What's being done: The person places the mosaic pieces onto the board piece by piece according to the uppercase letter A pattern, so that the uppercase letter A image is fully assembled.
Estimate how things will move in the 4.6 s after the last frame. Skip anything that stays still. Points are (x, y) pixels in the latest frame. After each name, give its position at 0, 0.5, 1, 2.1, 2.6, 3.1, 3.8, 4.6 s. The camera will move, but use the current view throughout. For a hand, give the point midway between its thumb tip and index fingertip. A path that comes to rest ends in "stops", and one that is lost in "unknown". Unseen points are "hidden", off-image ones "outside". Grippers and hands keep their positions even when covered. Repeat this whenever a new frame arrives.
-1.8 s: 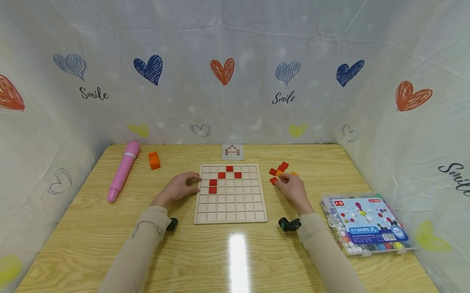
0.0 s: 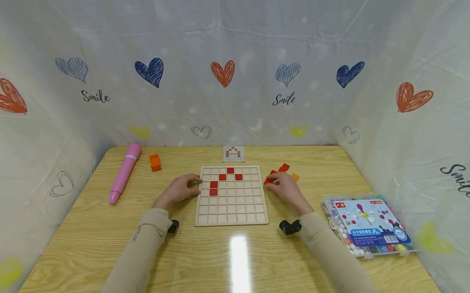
red square mosaic tile: (268, 181) (239, 191) (218, 198) (213, 200) stops
right hand: (264, 183) (236, 191) (216, 198) (213, 200) (232, 197) (258, 183) (277, 175) (276, 175)

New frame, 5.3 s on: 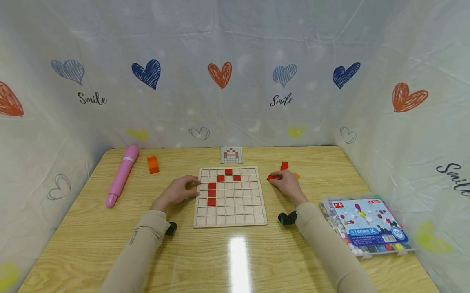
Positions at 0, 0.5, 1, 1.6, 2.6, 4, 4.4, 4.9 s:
red square mosaic tile: (271, 177) (271, 177) (271, 178) (263, 177) (246, 185) stops
right hand: (269, 178) (269, 178) (269, 178) (260, 178) (245, 185) (242, 185) (242, 185) (257, 172)

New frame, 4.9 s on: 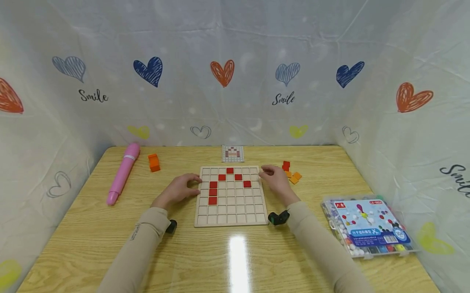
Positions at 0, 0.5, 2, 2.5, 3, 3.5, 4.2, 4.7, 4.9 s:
red square mosaic tile: (286, 168) (286, 168) (278, 177) (276, 180) (277, 180) (277, 180) (263, 185) (250, 190) (248, 191)
right hand: (258, 171) (280, 170) (279, 177) (275, 181) (275, 180) (276, 180) (261, 186) (250, 190) (249, 191)

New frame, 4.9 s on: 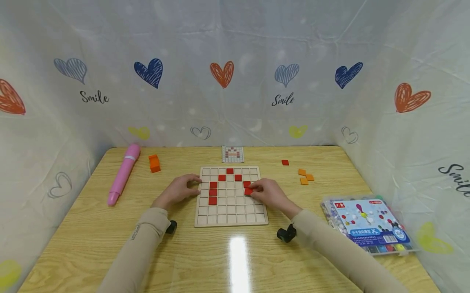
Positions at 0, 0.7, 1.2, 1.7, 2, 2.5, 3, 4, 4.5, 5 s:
red square mosaic tile: (285, 162) (285, 162) (285, 162) (285, 162) (285, 162) (285, 162) (285, 163) (279, 170) (276, 179) (275, 180)
right hand: (248, 192) (247, 192) (247, 192) (249, 190) (269, 179) (286, 169) (285, 163) (276, 171) (274, 178) (272, 180)

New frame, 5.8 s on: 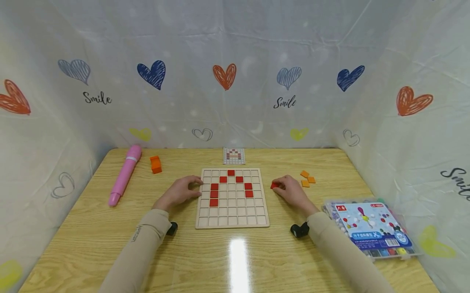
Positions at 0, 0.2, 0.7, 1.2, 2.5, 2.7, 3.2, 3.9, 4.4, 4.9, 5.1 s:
red square mosaic tile: (274, 186) (273, 187) (268, 188) (263, 195) (249, 201) stops
right hand: (272, 186) (270, 187) (266, 189) (262, 194) (248, 201) (248, 201) (249, 202) (286, 185) (301, 186) (303, 183) (300, 182)

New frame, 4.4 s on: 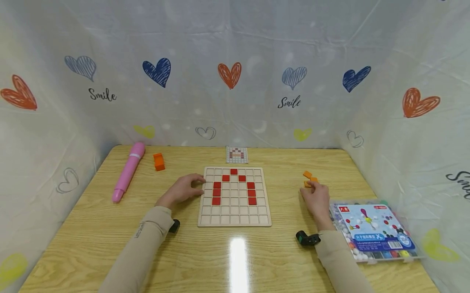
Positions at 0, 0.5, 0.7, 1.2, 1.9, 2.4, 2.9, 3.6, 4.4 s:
orange square mosaic tile: (308, 184) (308, 184) (305, 182) (299, 181) (285, 184) (282, 186) (273, 186) (247, 189) (228, 193)
right hand: (303, 186) (306, 184) (303, 182) (297, 180) (283, 184) (280, 187) (271, 187) (245, 190) (226, 193)

